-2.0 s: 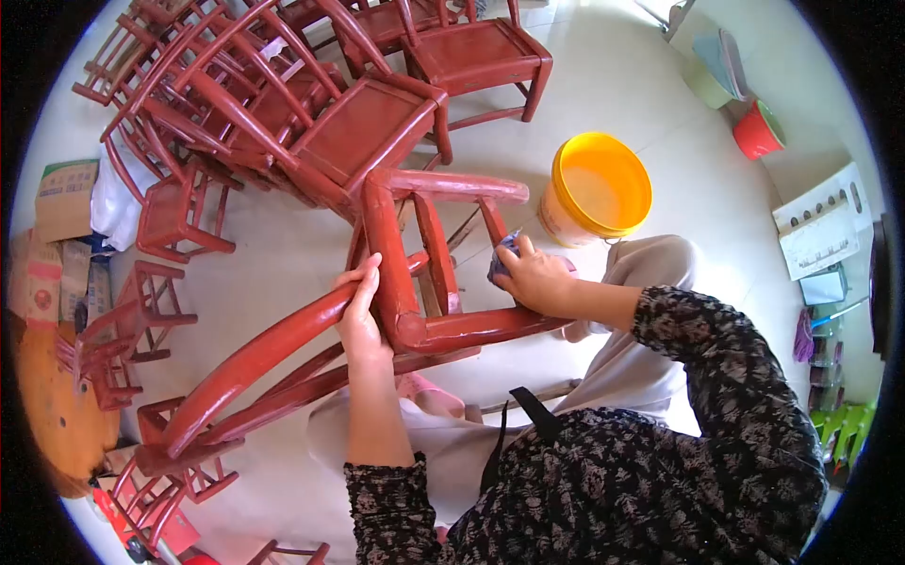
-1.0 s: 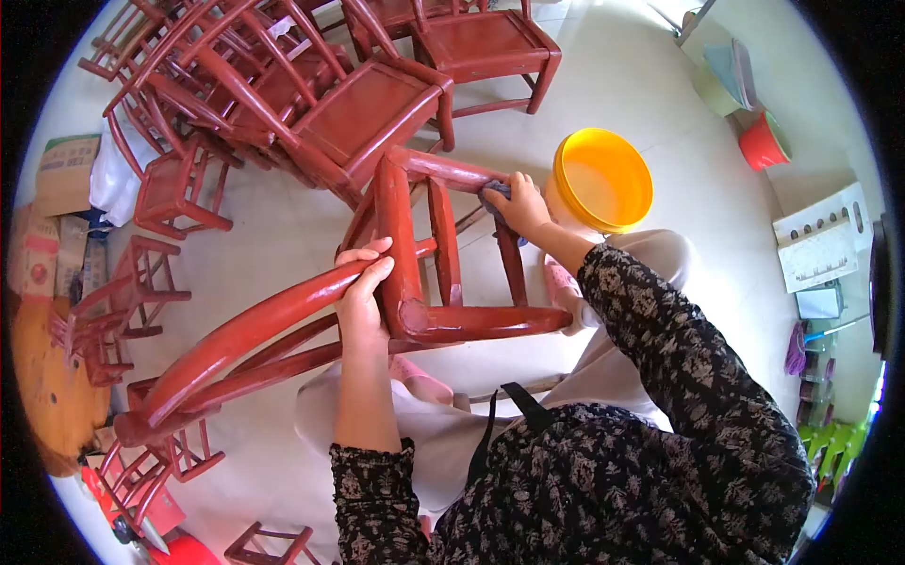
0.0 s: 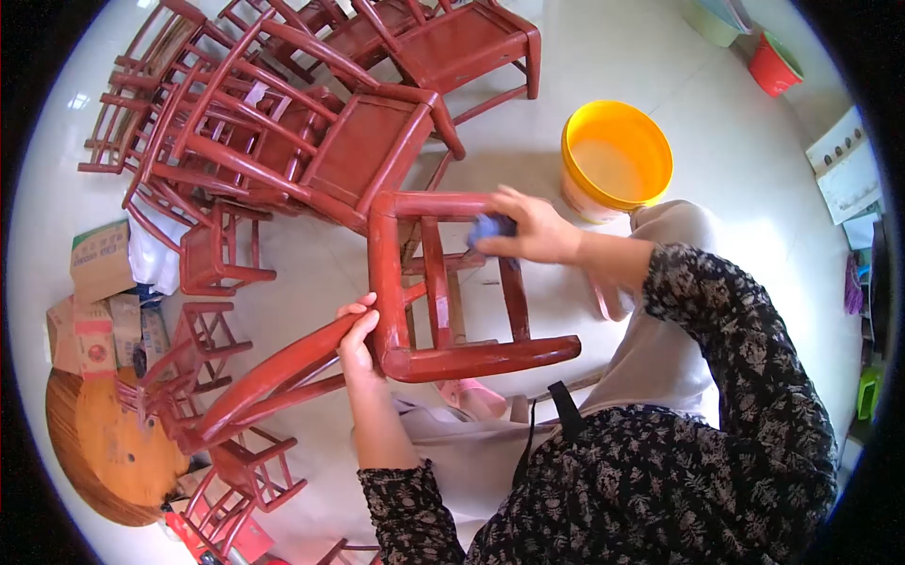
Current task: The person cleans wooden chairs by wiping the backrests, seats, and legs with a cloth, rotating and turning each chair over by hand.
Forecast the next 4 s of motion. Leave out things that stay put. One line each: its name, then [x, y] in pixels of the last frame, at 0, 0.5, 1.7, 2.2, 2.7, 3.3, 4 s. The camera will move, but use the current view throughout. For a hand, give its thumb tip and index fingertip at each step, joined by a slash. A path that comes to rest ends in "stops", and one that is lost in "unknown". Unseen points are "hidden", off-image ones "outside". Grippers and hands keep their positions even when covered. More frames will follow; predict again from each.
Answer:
blue cloth: [489, 230] [485, 197] [480, 185] [494, 199] [492, 201] [411, 203] [488, 207]
left hand: [373, 315]/[359, 311] [380, 306]/[365, 300] [382, 306]/[367, 301] [390, 302]/[374, 296] [397, 301]/[382, 294] [392, 306]/[377, 300] [387, 312]/[372, 306]
right hand: [487, 248]/[487, 219] [485, 207]/[484, 185] [453, 215]/[430, 180] [494, 211]/[487, 181] [499, 217]/[491, 184] [428, 207]/[416, 180] [488, 231]/[483, 195]

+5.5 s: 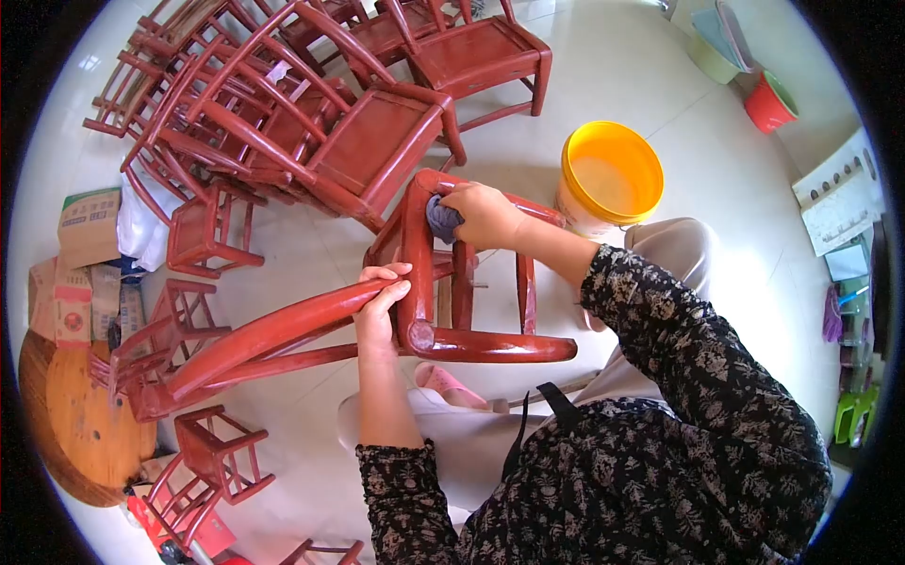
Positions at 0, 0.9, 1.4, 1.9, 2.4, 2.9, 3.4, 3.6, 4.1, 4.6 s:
red wooden chair: [399, 294] [399, 296] [399, 294] [400, 291] [403, 286] [400, 298] [398, 311] [413, 306] [454, 262] [434, 227]
blue cloth: [444, 219] [485, 237] [524, 265] [566, 174] [520, 153] [495, 203] [510, 247] [539, 257] [585, 242] [586, 251]
left hand: [404, 285]/[389, 277] [390, 288]/[377, 279] [386, 287]/[372, 277] [389, 293]/[375, 282] [390, 293]/[375, 285] [372, 292]/[376, 293] [302, 326]/[320, 339] [340, 319]/[343, 335] [394, 254]/[392, 264] [416, 258]/[407, 254]
right hand: [461, 223]/[440, 206] [500, 222]/[482, 208] [550, 248]/[513, 236] [581, 153]/[555, 146] [524, 129]/[519, 126] [471, 182]/[458, 177] [475, 263]/[465, 240] [518, 271]/[505, 243] [566, 250]/[558, 213] [566, 261]/[556, 219]

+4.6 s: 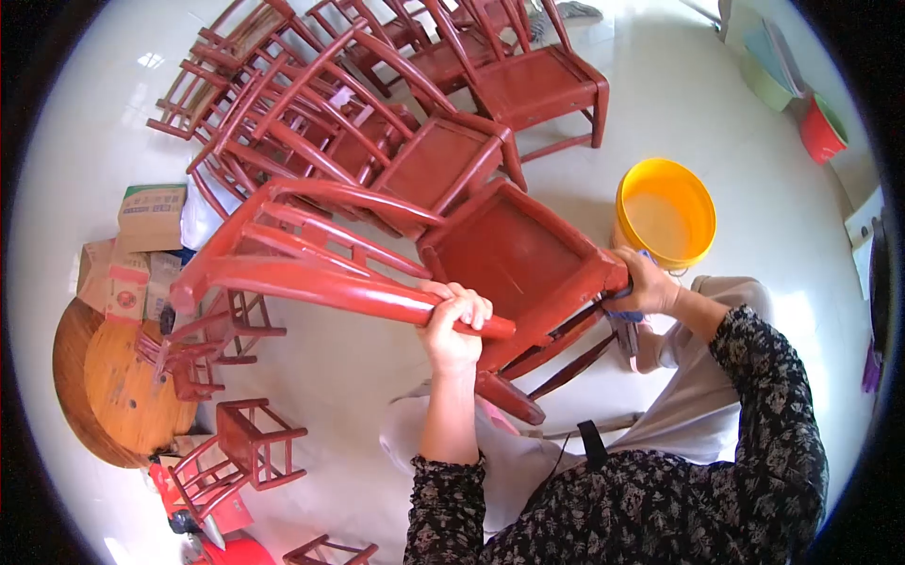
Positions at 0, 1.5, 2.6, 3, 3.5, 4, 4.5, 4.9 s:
red wooden chair: [481, 268] [507, 204] [521, 262] [499, 288] [451, 312] [460, 291] [457, 273] [430, 278]
blue cloth: [629, 299] [564, 206] hidden hidden [482, 314] [494, 275] [540, 284] [578, 229]
red wooden chair: [413, 158] [413, 173] [277, 481] [331, 558] [417, 546] stops
left hand: [458, 300]/[449, 296] [344, 158]/[320, 177] [261, 486]/[256, 489] outside [309, 528]/[312, 522] [396, 354]/[347, 320] [341, 277]/[336, 274] [295, 314]/[297, 308]
right hand: [608, 308]/[602, 265] [581, 160]/[598, 148] [548, 171]/[557, 166] [482, 201]/[492, 176] [429, 264]/[433, 236] [419, 327]/[439, 289] [532, 215]/[534, 237] [578, 171]/[574, 194]

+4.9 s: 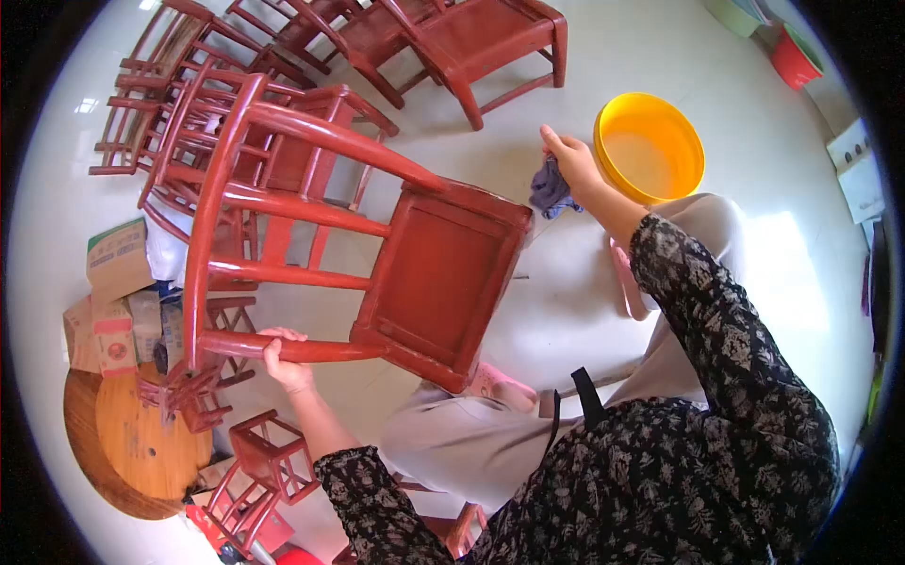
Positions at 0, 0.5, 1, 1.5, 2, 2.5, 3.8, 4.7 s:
blue cloth: [553, 188] [513, 197] [535, 230] [503, 302] [503, 296] [498, 283] [434, 321] [540, 238]
left hand: [274, 341]/[274, 333] [276, 331]/[265, 331] [433, 271]/[412, 264] [445, 330]/[423, 322] [467, 350]/[455, 328] [442, 326]/[417, 302] [385, 328]/[384, 321] [386, 323]/[379, 326]
right hand: [544, 126]/[543, 151] [478, 217]/[474, 195] [524, 212]/[521, 204] [501, 268]/[490, 280] [506, 245]/[483, 269] [489, 237]/[477, 250] [441, 354]/[423, 324] [555, 246]/[535, 235]

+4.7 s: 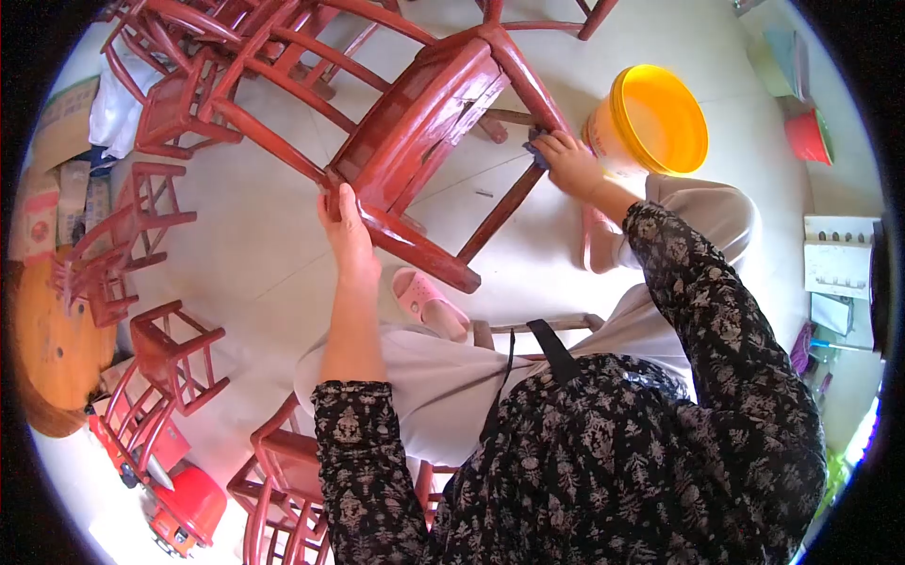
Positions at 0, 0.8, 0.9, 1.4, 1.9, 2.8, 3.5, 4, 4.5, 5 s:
red wooden chair: [403, 127] [401, 125] [403, 117] [407, 111] stops
blue cloth: [539, 150] [463, 258] [473, 256] [550, 157] [556, 159] [530, 189] [535, 180] [520, 185] [519, 183] [528, 168]
left hand: [343, 184]/[326, 195] [343, 182]/[327, 186] [343, 181]/[328, 186] [402, 175]/[363, 153] stops
right hand: [552, 163]/[536, 144] [464, 292]/[444, 278] [480, 293]/[463, 286] [560, 182]/[543, 152] [552, 163]/[566, 149] [545, 185]/[540, 172] [554, 189]/[532, 163] [547, 214]/[526, 190] [547, 203]/[529, 186] [550, 193]/[537, 178]

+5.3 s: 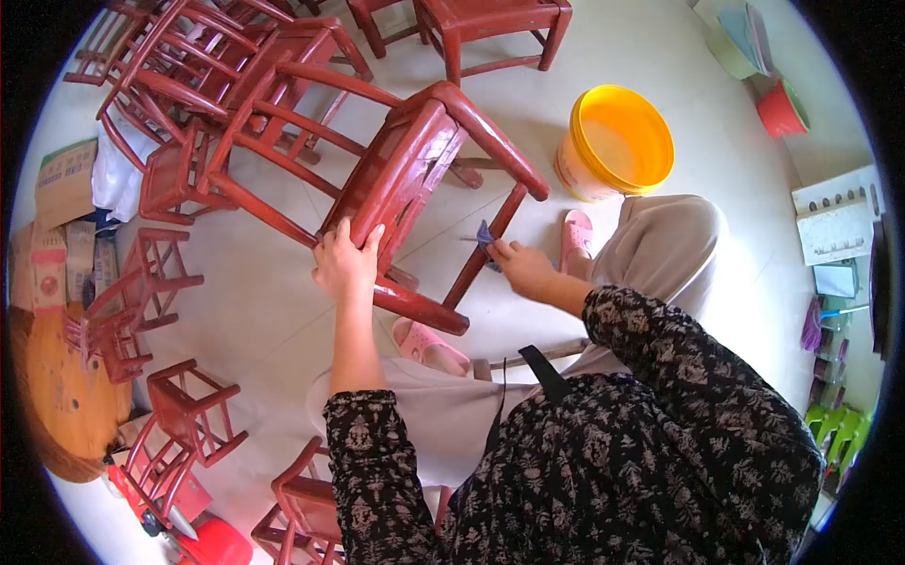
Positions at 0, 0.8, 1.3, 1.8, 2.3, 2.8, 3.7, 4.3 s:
blue cloth: [488, 242] [486, 236] [480, 242] [483, 245] [460, 274] [464, 258] [499, 263] [453, 128]
left hand: [379, 231]/[345, 222] [379, 229]/[343, 221] [379, 230]/[343, 222] [380, 230]/[343, 221] [379, 231]/[345, 222] [380, 231]/[345, 221] [379, 231]/[345, 221] [355, 220]/[348, 222]
right hand: [510, 268]/[495, 248] [504, 264]/[494, 250] [506, 266]/[494, 252] [504, 270]/[491, 258] [488, 291]/[475, 280] [479, 288]/[472, 272] [480, 298]/[453, 287] [449, 141]/[466, 109]

